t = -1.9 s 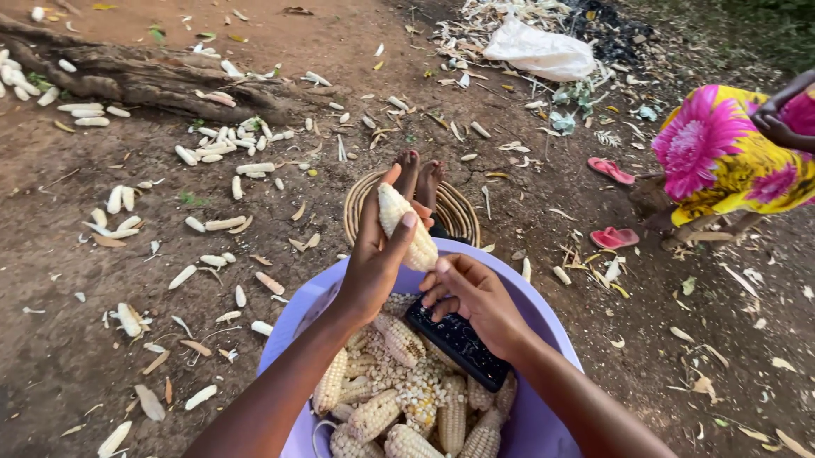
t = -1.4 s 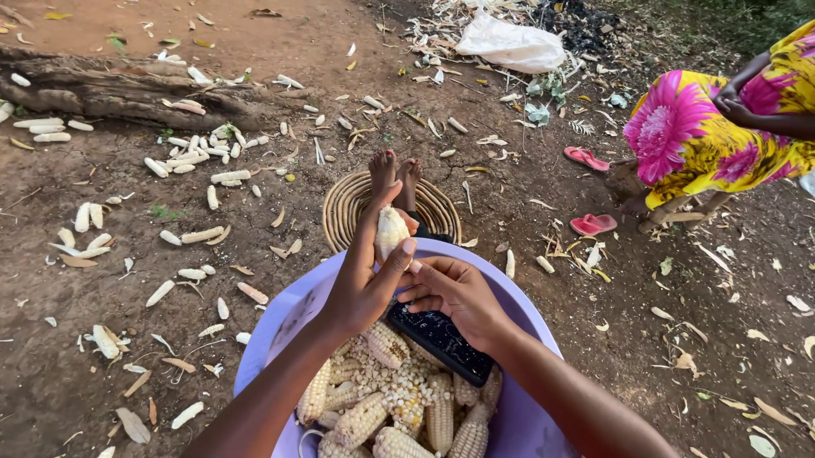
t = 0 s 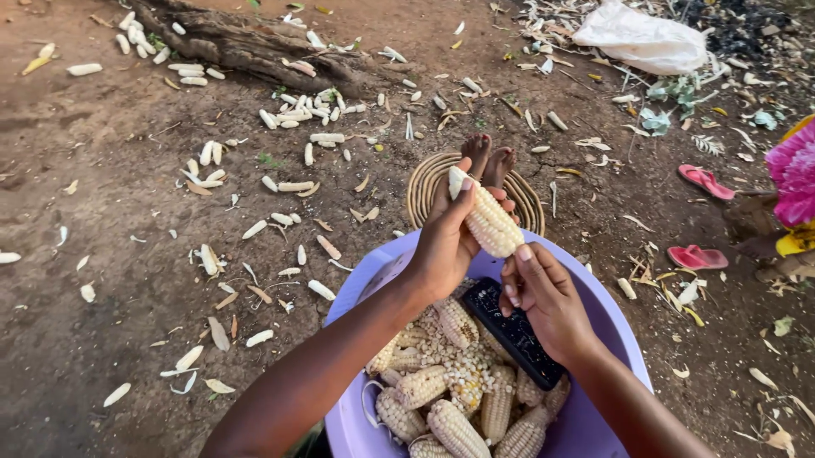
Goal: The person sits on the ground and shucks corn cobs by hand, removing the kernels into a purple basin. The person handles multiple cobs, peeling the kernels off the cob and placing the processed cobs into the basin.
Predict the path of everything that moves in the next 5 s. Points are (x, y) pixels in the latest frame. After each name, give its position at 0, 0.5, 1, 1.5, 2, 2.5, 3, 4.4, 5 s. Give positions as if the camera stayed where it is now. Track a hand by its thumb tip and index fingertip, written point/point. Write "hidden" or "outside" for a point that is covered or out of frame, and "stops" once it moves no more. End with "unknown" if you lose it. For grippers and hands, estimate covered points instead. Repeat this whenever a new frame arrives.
white corn cob: (486, 215) (440, 196) (460, 200) (483, 222) (490, 226) (488, 223) (489, 227) (484, 227) (480, 226)
left hand: (466, 183)/(466, 162) (414, 171)/(430, 167) (439, 174)/(458, 174) (482, 207)/(480, 171) (500, 214)/(480, 149) (501, 213)/(480, 146) (503, 215)/(482, 149) (485, 200)/(480, 191) (483, 201)/(475, 188)
right hand: (526, 249)/(506, 269) (532, 272)/(526, 290) (647, 228)/(641, 239) (512, 256)/(480, 271) (508, 275)/(481, 261) (510, 270)/(484, 262) (509, 276)/(487, 261) (499, 271)/(481, 272) (495, 292)/(472, 254)

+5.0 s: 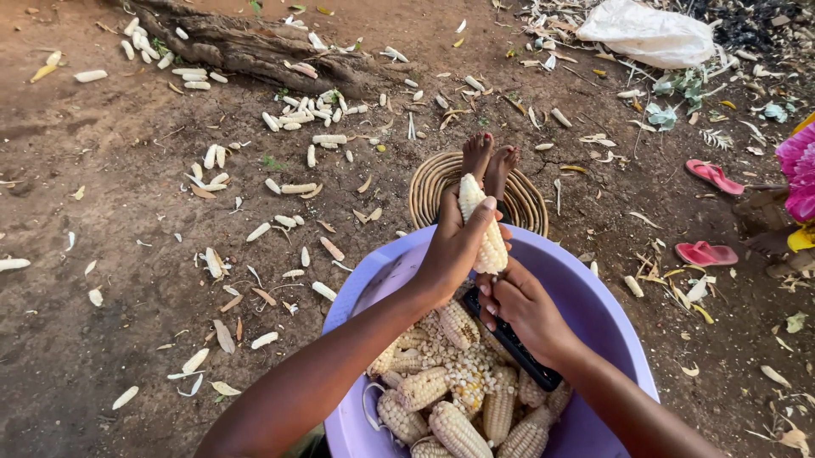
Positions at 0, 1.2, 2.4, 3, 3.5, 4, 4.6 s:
left hand: (485, 201)/(478, 187) (490, 199)/(482, 176) (504, 209)/(488, 190) (512, 220)/(485, 209) (503, 211)/(476, 206) (510, 214)/(486, 208) (499, 207)/(476, 202)
right hand: (499, 292)/(475, 254) (505, 273)/(483, 259) (512, 274)/(481, 265) (517, 278)/(485, 260) (517, 278)/(492, 271) (507, 289)/(480, 259) (509, 269)/(478, 268)

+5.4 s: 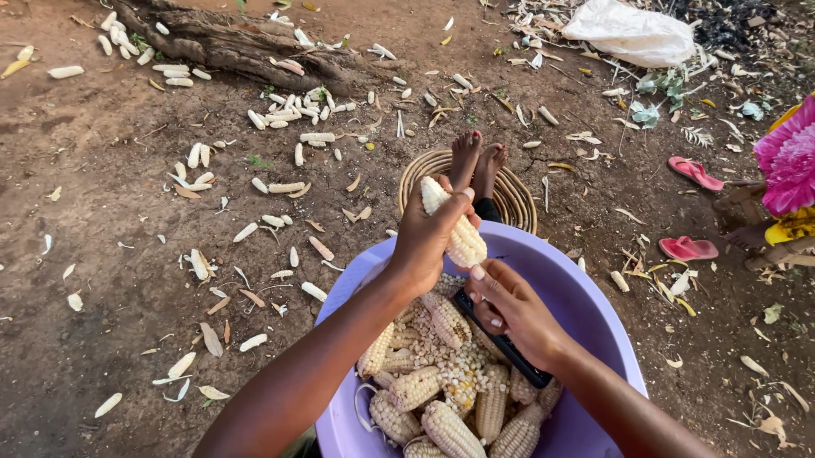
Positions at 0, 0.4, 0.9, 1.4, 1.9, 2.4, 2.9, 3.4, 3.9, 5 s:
white corn cob: (453, 224) (466, 237) (472, 238) (475, 236) (471, 239) (478, 241) (474, 245) (481, 240) (475, 238) (484, 239)
left hand: (471, 194)/(448, 190) (492, 200)/(468, 203) (502, 204)/(477, 207) (504, 211)/(484, 213) (498, 204)/(477, 208) (467, 185)/(491, 208) (479, 183)/(497, 208) (482, 193)/(502, 195) (464, 188)/(484, 206) (468, 198)/(490, 208)
right hand: (482, 272)/(465, 268) (477, 273)/(469, 267) (491, 271)/(467, 255) (480, 279)/(469, 271) (471, 286)/(466, 275) (477, 281)/(470, 292) (471, 298)/(465, 294) (482, 285)/(469, 278) (479, 279)/(475, 261) (507, 266)/(476, 285)

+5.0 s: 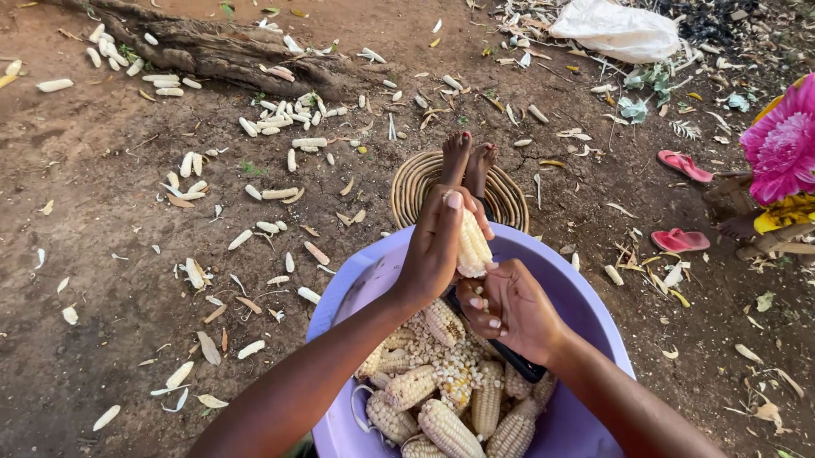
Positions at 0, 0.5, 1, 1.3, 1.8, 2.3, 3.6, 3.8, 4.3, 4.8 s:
left hand: (453, 198)/(475, 208) (451, 199)/(473, 207) (460, 197)/(482, 206) (445, 198)/(466, 207) (477, 219)/(489, 227) (467, 210)/(486, 215) (492, 221)/(489, 223) (483, 213)/(481, 199) (480, 197)/(488, 200) (497, 221)/(488, 227)
right hand: (495, 264)/(466, 284) (491, 278)/(472, 280) (481, 293)/(475, 290) (497, 262)/(468, 275) (491, 269)/(495, 283) (480, 281)/(471, 281) (471, 282)/(471, 274) (484, 280)/(474, 276) (463, 274)/(468, 288) (479, 283)/(467, 254)

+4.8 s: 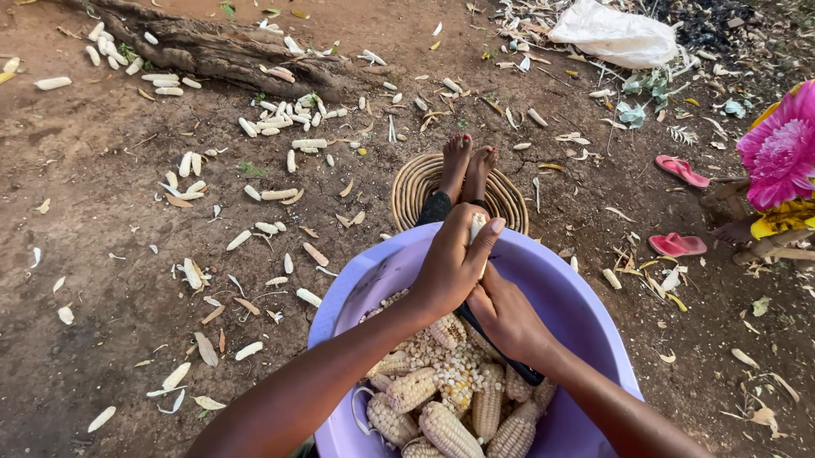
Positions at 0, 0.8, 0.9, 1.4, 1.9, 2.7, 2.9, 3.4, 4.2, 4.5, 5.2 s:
left hand: (498, 223)/(489, 230) (461, 192)/(479, 205) (462, 195)/(480, 206) (469, 198)/(484, 203) (481, 211)/(489, 208) (484, 214)/(491, 213) (479, 212)/(485, 205) (466, 200)/(476, 199) (472, 205)/(480, 206) (487, 215)/(490, 218) (472, 204)/(479, 213)
right hand: (479, 285)/(466, 256) (492, 262)/(466, 297) (494, 259)/(465, 287) (482, 289)/(461, 272) (489, 278)/(472, 284) (487, 275)/(465, 272) (478, 291)/(465, 279) (476, 276)/(471, 267) (481, 275)/(464, 265) (486, 272)/(467, 271) (477, 272)/(466, 259)

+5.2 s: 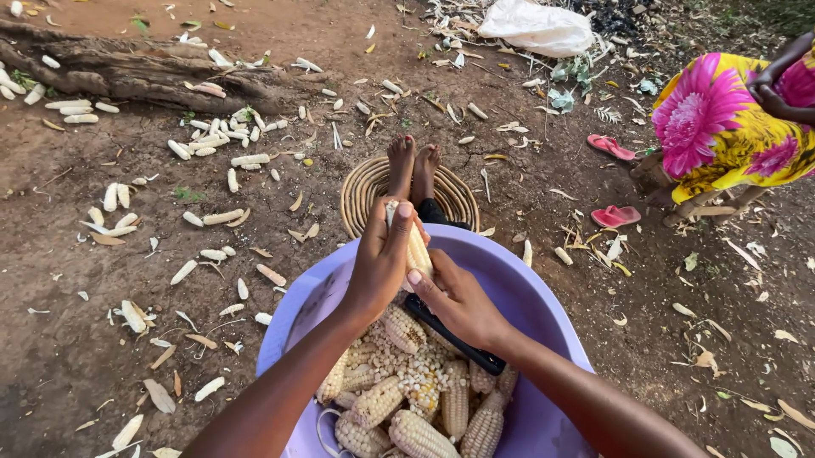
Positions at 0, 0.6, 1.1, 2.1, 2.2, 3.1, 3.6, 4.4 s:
left hand: (402, 207)/(413, 215) (428, 223)/(428, 227) (430, 222)/(429, 230) (420, 219)/(427, 223) (415, 215)/(423, 219) (381, 205)/(428, 220) (405, 212)/(428, 230) (411, 217)/(427, 226)
right hand: (418, 274)/(409, 262) (421, 283)/(419, 273) (434, 292)/(420, 278) (435, 286)/(409, 269) (434, 287)/(410, 267) (423, 279)/(413, 271) (431, 283)/(408, 276) (429, 277)/(422, 256)

